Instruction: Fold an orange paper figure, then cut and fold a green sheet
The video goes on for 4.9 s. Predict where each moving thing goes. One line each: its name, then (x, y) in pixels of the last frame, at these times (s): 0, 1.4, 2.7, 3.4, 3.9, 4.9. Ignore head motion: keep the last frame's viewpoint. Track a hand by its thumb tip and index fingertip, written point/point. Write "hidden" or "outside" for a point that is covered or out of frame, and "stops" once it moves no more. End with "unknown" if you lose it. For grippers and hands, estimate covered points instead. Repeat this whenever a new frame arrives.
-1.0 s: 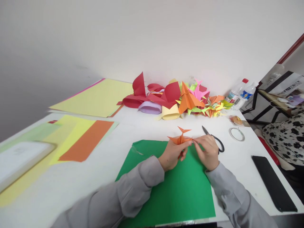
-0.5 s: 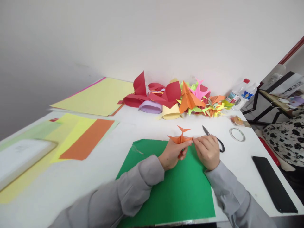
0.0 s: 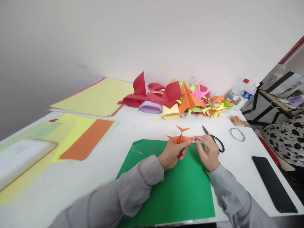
right hand: (197, 141)/(193, 140) (194, 140)/(193, 145) stops

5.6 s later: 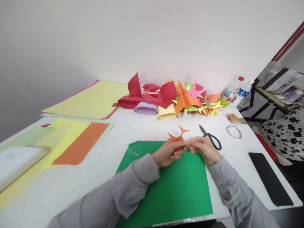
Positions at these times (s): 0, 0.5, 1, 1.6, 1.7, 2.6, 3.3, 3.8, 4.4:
left hand: (190, 142)/(186, 147) (189, 142)/(184, 146) (189, 141)/(184, 145) (190, 142)/(184, 146) (190, 142)/(184, 147) (189, 139)/(183, 144) (189, 139)/(182, 145) (188, 139)/(183, 144) (186, 145)/(188, 134)
right hand: (189, 142)/(190, 146) (190, 140)/(191, 147) (188, 142)/(190, 146) (189, 141)/(190, 145) (190, 140)/(190, 146) (189, 140)/(189, 142) (187, 141)/(187, 147) (188, 142)/(188, 145) (181, 149)/(183, 148)

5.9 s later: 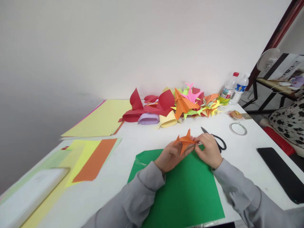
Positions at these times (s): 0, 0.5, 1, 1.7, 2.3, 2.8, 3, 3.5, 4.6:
orange origami figure: (187, 141) (188, 153) (188, 160) (180, 145) (180, 145) (181, 145) (181, 145) (179, 145) (178, 144)
left hand: (180, 156)/(192, 138) (191, 156)/(197, 154) (197, 151)/(195, 156) (189, 142)/(187, 144) (190, 143)/(188, 145) (191, 151)/(189, 146) (193, 152)/(189, 147) (191, 148)/(188, 144) (190, 145)/(186, 143)
right hand: (197, 144)/(194, 144) (198, 146)/(196, 148) (196, 144)/(191, 145) (192, 147)/(190, 146) (188, 151)/(189, 148) (189, 150)/(189, 149) (189, 148)/(190, 148) (190, 149)/(191, 146) (188, 146)/(189, 148)

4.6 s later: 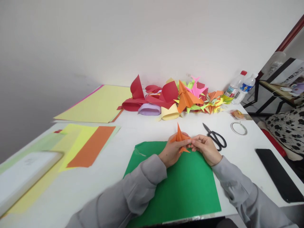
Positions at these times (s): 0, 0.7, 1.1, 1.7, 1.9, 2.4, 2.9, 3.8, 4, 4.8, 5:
left hand: (193, 140)/(188, 137) (191, 140)/(187, 136) (192, 142)/(188, 137) (193, 143)/(188, 137) (194, 144)/(189, 138) (192, 138)/(189, 139) (194, 142)/(189, 139) (195, 147)/(191, 140) (196, 144)/(190, 141) (197, 151)/(191, 140) (197, 149)/(191, 140)

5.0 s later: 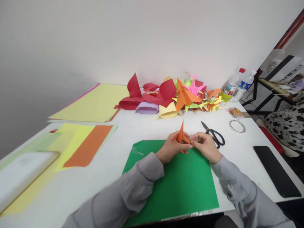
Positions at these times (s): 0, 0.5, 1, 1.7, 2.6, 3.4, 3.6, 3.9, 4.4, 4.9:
left hand: (195, 147)/(189, 138) (192, 141)/(188, 136) (192, 141)/(188, 134) (192, 141)/(190, 138) (192, 138)/(191, 139) (190, 136)/(189, 136) (190, 137)/(189, 136) (191, 138)/(190, 137) stops

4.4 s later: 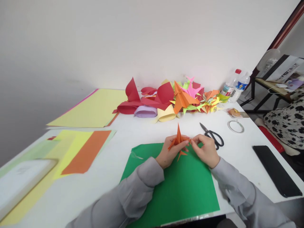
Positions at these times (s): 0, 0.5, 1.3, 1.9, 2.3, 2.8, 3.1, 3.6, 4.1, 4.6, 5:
right hand: (192, 141)/(192, 146) (193, 141)/(193, 146) (194, 143)/(194, 145) (192, 141)/(192, 145) (191, 141)/(192, 145) (189, 144)/(186, 140) (188, 148)/(186, 147) (189, 150)/(189, 151) (188, 148)/(187, 144) (188, 147)/(187, 139) (188, 145)/(188, 144)

